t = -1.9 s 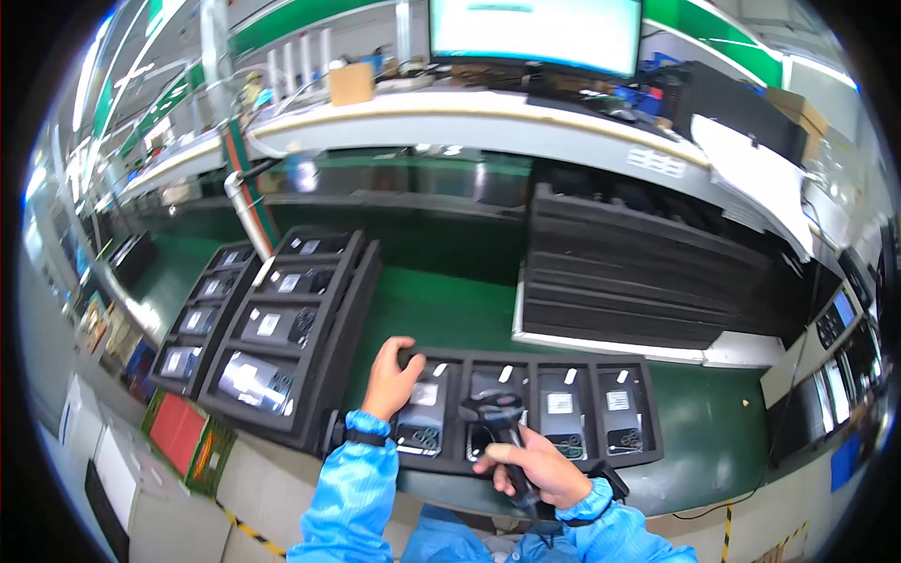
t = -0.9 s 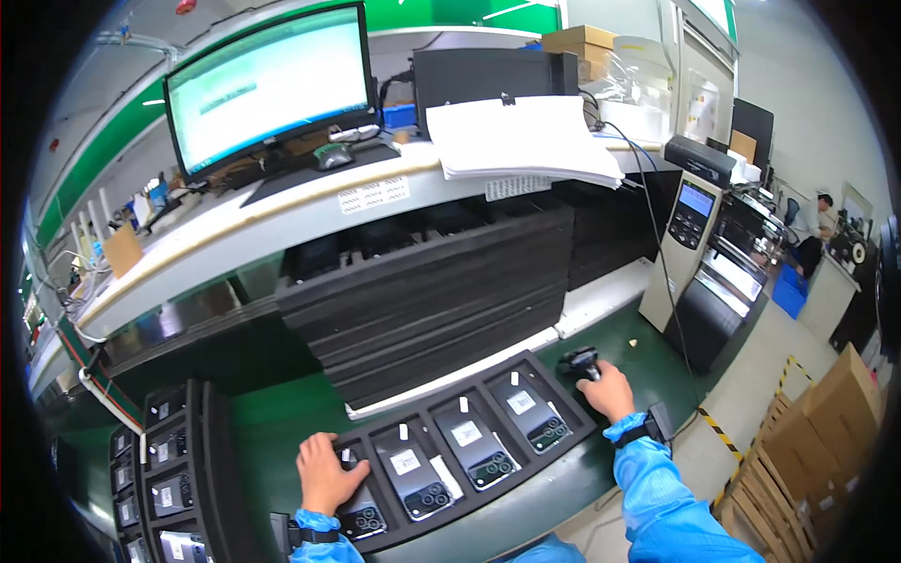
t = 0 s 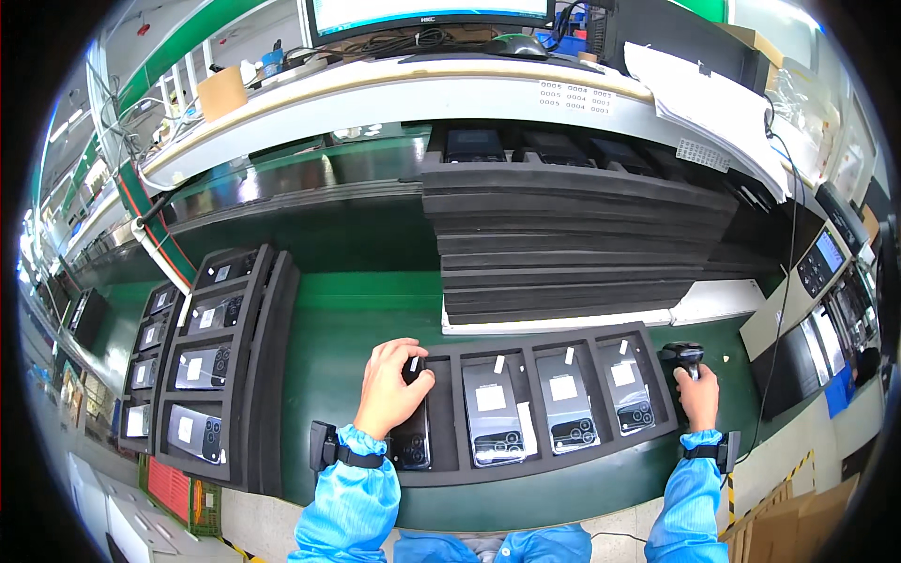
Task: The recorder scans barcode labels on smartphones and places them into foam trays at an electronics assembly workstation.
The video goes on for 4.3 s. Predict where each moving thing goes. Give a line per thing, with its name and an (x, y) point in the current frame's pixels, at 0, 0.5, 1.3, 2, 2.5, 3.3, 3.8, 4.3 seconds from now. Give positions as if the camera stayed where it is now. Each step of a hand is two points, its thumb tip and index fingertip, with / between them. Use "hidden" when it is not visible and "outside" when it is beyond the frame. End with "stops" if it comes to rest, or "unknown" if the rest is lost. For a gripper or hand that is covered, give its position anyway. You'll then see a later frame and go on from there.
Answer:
smartphone with barcode sticker: (412, 419) (414, 418) (435, 416) (394, 413) (396, 411) (403, 409) (416, 408) (426, 413)
white printed label: hidden hidden hidden hidden (825, 321) (482, 405) (441, 429) hidden
left hand: (426, 375)/(421, 357) (428, 374)/(411, 357) (442, 369)/(425, 352) (412, 374)/(400, 355) (409, 370)/(397, 356) (416, 365)/(411, 340) (429, 369)/(419, 345) (420, 362)/(408, 342)
right hand: (682, 373)/(688, 377) (680, 369)/(688, 368) (690, 359)/(692, 361) (686, 352)/(713, 339) (817, 314)/(808, 317) (508, 428)/(512, 434) (443, 447)/(465, 457) (664, 416)/(675, 404)

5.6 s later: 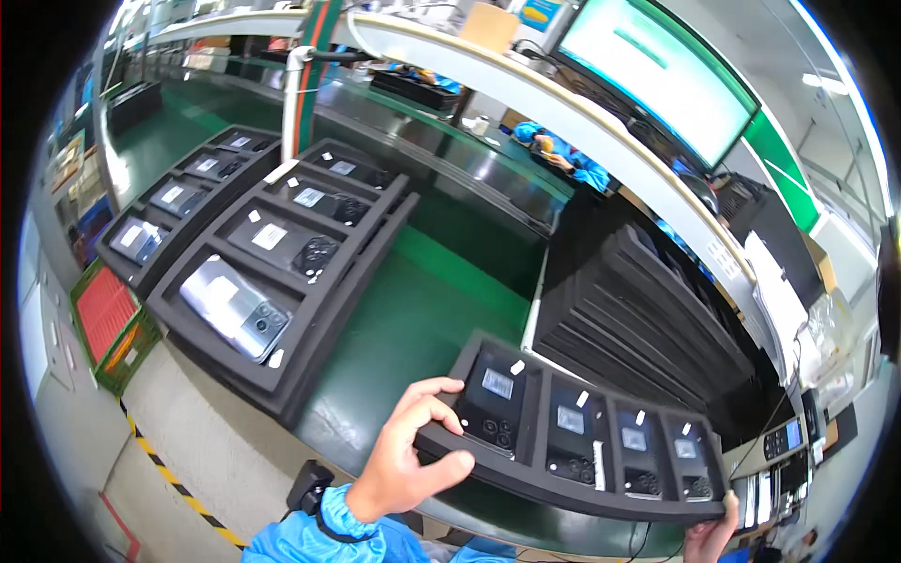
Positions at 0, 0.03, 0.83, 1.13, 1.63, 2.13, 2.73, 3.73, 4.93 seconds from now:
smartphone with barcode sticker: (494, 401) (505, 394) (641, 247) (692, 249) (672, 231) hidden hidden hidden hidden
black four-slot foam tray: (598, 439) (614, 438) (721, 335) (744, 339) (716, 308) (695, 290) (680, 263) (689, 297) (705, 296)
left hand: (475, 462)/(462, 431) (482, 473)/(470, 427) (633, 315)/(630, 225) (627, 269)/(607, 180) (629, 227)/(618, 176) (576, 185)/(554, 159) (565, 143)/(540, 149) (572, 164)/(561, 175) (613, 192)/(594, 208)
right hand: (735, 490)/(723, 492) (742, 491)/(730, 488) (783, 431)/(769, 417) (778, 427)/(765, 409) (764, 373)/(742, 372) (757, 356)/(748, 347) (750, 348)/(747, 343) (745, 363)/(753, 345) (755, 352)/(746, 357)

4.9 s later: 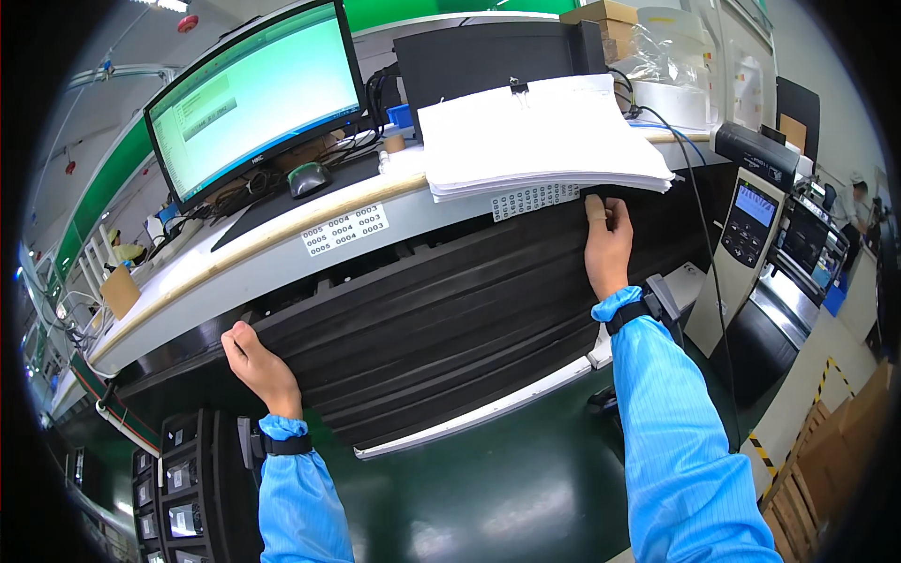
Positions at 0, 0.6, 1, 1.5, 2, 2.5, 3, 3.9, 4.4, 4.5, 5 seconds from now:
black four-slot foam tray: (415, 263) (417, 266) (384, 258) stops
left hand: (232, 324)/(252, 337) (246, 321)/(256, 331) (350, 386)/(306, 370) (438, 469)/(427, 456) (455, 453)/(456, 443) (448, 454)/(452, 454) (455, 456)/(462, 458) (457, 456)/(456, 464) (465, 442)/(464, 445) (468, 443)/(467, 446) (374, 468)/(367, 469)
right hand: (588, 196)/(589, 208) (591, 203)/(594, 210) (571, 285)/(602, 244) (500, 445)/(500, 450) (458, 440)/(455, 442) (449, 452)/(452, 453) (460, 452)/(455, 445) (460, 449)/(454, 440) (474, 437)/(466, 430) (486, 430)/(481, 415) (640, 251)/(645, 264)

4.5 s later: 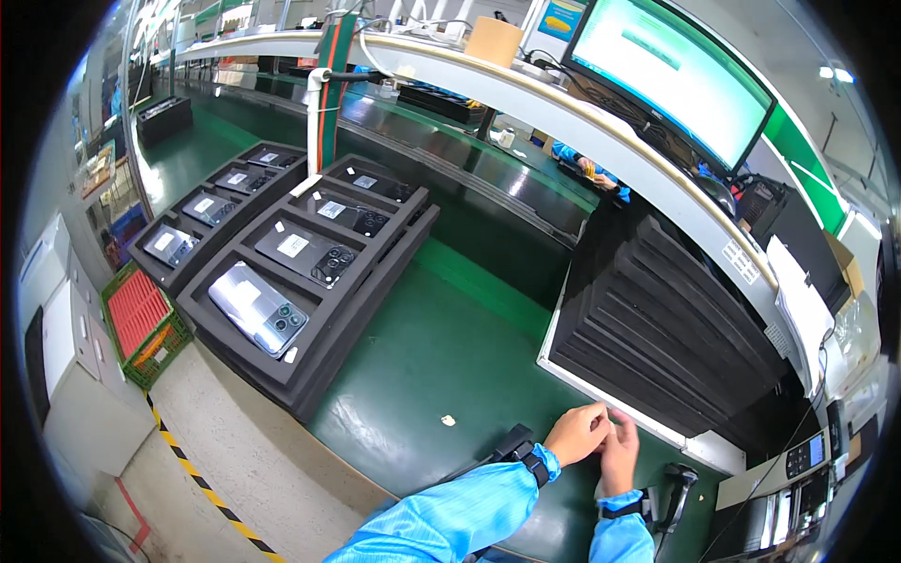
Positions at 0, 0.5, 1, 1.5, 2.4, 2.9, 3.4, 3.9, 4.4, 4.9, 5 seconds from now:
black four-slot foam tray: (714, 274) (714, 274) (714, 274) (716, 278) (677, 252) (636, 218) (610, 186) (593, 176) (578, 166) (558, 185) (552, 188)
tall stack of black foam trays: (669, 327) (669, 327) (669, 327) (673, 325) (647, 297) (610, 280) (584, 258) (570, 248) (541, 229) (538, 224) (534, 224)
left hand: (610, 422)/(602, 423) (537, 378)/(531, 374) (514, 350)/(505, 351) (578, 353)/(567, 316) (577, 352)/(558, 309) (498, 269)/(489, 259) (468, 229)/(455, 229) (465, 213)/(445, 212) (487, 237)/(462, 231) (470, 223)/(456, 220) (469, 219)/(456, 216)
right hand: (615, 424)/(618, 412) (752, 416)/(737, 427) (751, 415)/(725, 430) (744, 401)/(712, 396) unknown

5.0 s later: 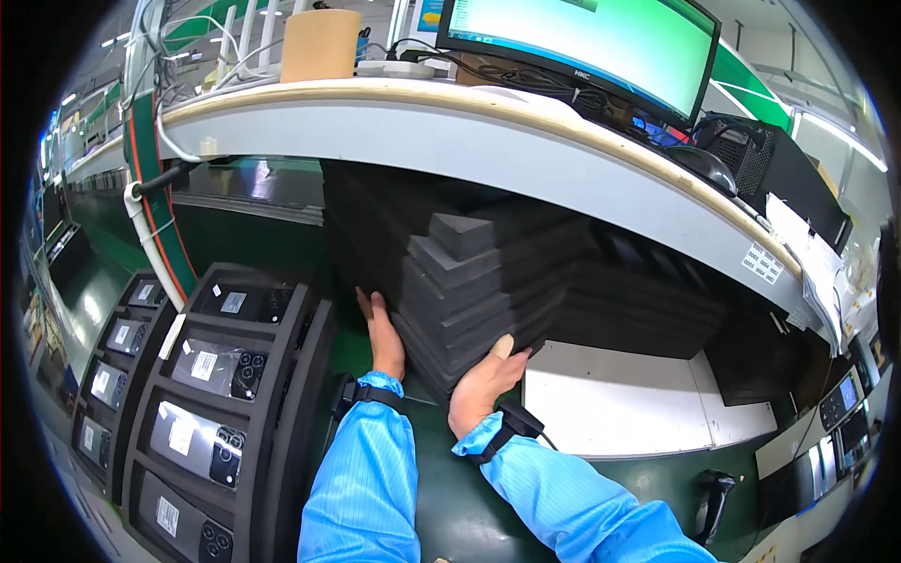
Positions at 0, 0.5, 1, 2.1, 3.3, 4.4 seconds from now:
tall stack of black foam trays: (453, 274) (416, 238) (411, 229) (433, 203) (424, 218) (424, 218)
left hand: (373, 291)/(360, 286) (419, 300)/(386, 290) (457, 288)/(396, 266) (497, 271)/(462, 248) (486, 395)/(491, 390) (533, 521)/(532, 499)
right hand: (507, 339)/(526, 346) (485, 282)/(498, 303) (489, 263)/(477, 275) (513, 378)/(509, 379) (511, 426)/(509, 413) (586, 541)/(582, 531)

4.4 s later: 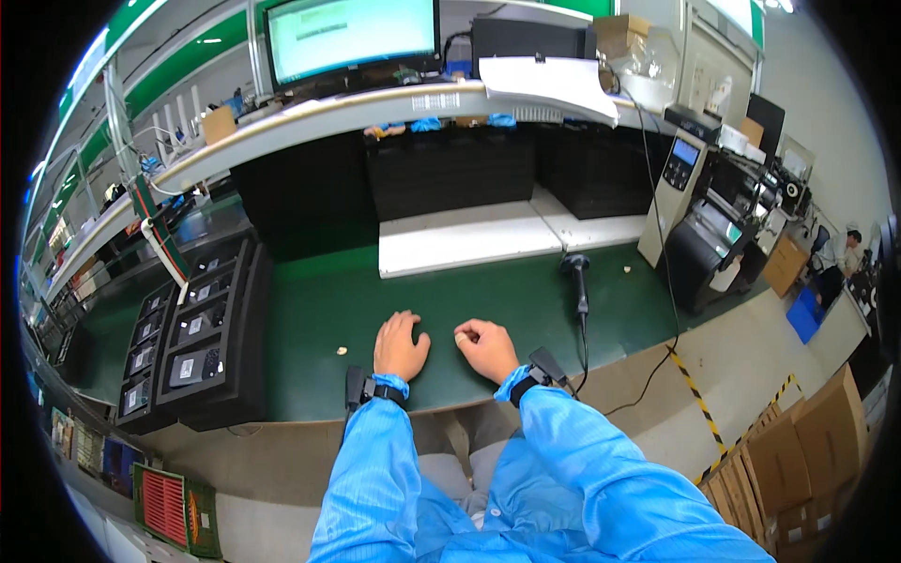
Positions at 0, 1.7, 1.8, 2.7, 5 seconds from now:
left hand: (421, 335)/(414, 319) (373, 231)/(372, 224) (357, 225)/(354, 212) (363, 206)/(357, 189) (356, 197)/(355, 172)
right hand: (460, 334)/(459, 331) (409, 326)/(413, 328) stops

